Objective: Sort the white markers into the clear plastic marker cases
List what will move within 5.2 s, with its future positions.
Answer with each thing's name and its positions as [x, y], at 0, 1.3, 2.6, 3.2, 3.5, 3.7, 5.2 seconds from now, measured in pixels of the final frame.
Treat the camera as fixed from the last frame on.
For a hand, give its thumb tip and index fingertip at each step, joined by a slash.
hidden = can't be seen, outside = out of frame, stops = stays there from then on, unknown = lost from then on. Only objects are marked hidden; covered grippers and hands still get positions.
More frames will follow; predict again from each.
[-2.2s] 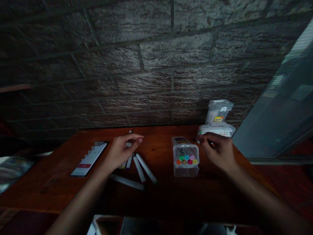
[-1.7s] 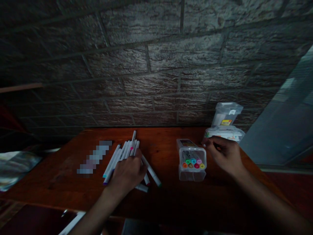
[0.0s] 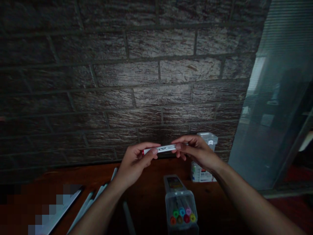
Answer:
left hand: [158, 148]/[161, 145] [152, 152]/[155, 147] [146, 153]/[154, 144] [154, 154]/[154, 150] [154, 153]/[154, 152] [156, 156]/[155, 153] [153, 157]/[157, 149]
right hand: [175, 145]/[172, 144] [174, 145]/[172, 142] [177, 144]/[176, 143] [175, 153]/[175, 149] [175, 152]/[174, 148] [175, 152]/[174, 148] [178, 147]/[177, 144]

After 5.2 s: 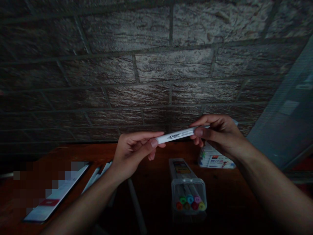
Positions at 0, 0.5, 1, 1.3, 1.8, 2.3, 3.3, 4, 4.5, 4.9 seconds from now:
right hand: [193, 131]/[192, 128] [195, 130]/[193, 127] [195, 132]/[193, 128] [193, 134]/[191, 128] [190, 134]/[189, 132] [185, 141]/[185, 131] [185, 139]/[186, 134] [188, 137]/[187, 132] [191, 134]/[190, 128] [195, 131]/[192, 127]

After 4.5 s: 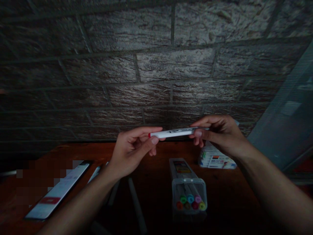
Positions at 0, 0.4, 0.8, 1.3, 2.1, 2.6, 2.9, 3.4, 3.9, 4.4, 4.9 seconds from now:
left hand: [159, 139]/[165, 128] [157, 139]/[165, 128] [157, 139]/[166, 129] [155, 140]/[164, 128] [160, 135]/[160, 133] [164, 139]/[162, 138] [162, 139]/[162, 137] [165, 140]/[162, 140] [165, 144]/[165, 141] [163, 143]/[166, 136] [161, 145]/[167, 135]
right hand: [193, 133]/[191, 128] [197, 130]/[194, 127] [197, 128]/[195, 126] [197, 127]/[197, 129] [187, 137]/[185, 131] [185, 140]/[183, 135] [187, 138]/[185, 134] [186, 139]/[185, 135] [187, 139]/[185, 134] [189, 136]/[187, 133] [192, 133]/[191, 131]

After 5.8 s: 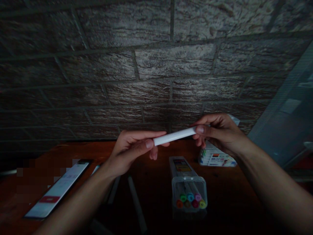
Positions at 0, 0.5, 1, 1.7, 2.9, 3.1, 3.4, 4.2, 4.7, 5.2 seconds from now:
white marker with red end: [176, 136] [176, 134] [175, 145] [179, 169] stops
left hand: [156, 142]/[166, 132] [161, 139]/[166, 131] [167, 149]/[165, 145] [168, 171]/[167, 167] [161, 172]/[169, 162] [160, 172]/[169, 161] [160, 174]/[170, 163] [160, 173]/[171, 163] [164, 169]/[170, 160] [168, 171]/[168, 165]
right hand: [196, 130]/[195, 131] [191, 130]/[194, 135] [190, 149]/[190, 148] [192, 170]/[191, 165] [198, 163]/[194, 160] [197, 162]/[195, 161] [199, 162]/[197, 162] [199, 161]/[202, 170] [196, 162]/[200, 173] [192, 170]/[195, 169]

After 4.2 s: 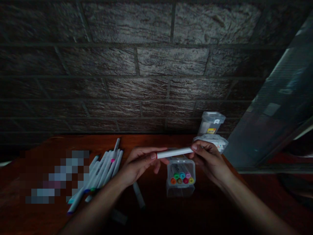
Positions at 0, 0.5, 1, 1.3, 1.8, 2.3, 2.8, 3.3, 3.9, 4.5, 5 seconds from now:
right hand: [190, 145]/[192, 153] [188, 146]/[191, 156] [184, 153]/[187, 153] [181, 158]/[182, 151] [183, 156]/[183, 152] [183, 155]/[183, 151] [186, 150]/[186, 149] [188, 149]/[188, 150] [188, 147]/[190, 151] [189, 146]/[191, 153] [187, 149]/[189, 155]

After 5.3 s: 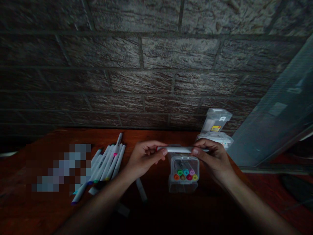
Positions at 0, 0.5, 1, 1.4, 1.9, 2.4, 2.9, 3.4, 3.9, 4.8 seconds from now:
left hand: [168, 152]/[169, 148] [168, 152]/[167, 150] [169, 154]/[168, 149] [168, 152]/[169, 147] [166, 149]/[169, 145] [163, 148]/[169, 143] [161, 147]/[169, 141] [160, 147]/[169, 141] [161, 145]/[168, 141] [168, 150]/[168, 147]
right hand: [190, 149]/[192, 150] [185, 154]/[187, 148] [186, 154]/[187, 149] [187, 152]/[187, 148] [188, 150]/[188, 147] [190, 147]/[190, 145] [193, 146]/[193, 145] [193, 145]/[194, 150] [193, 145]/[193, 150] [187, 151]/[190, 154]

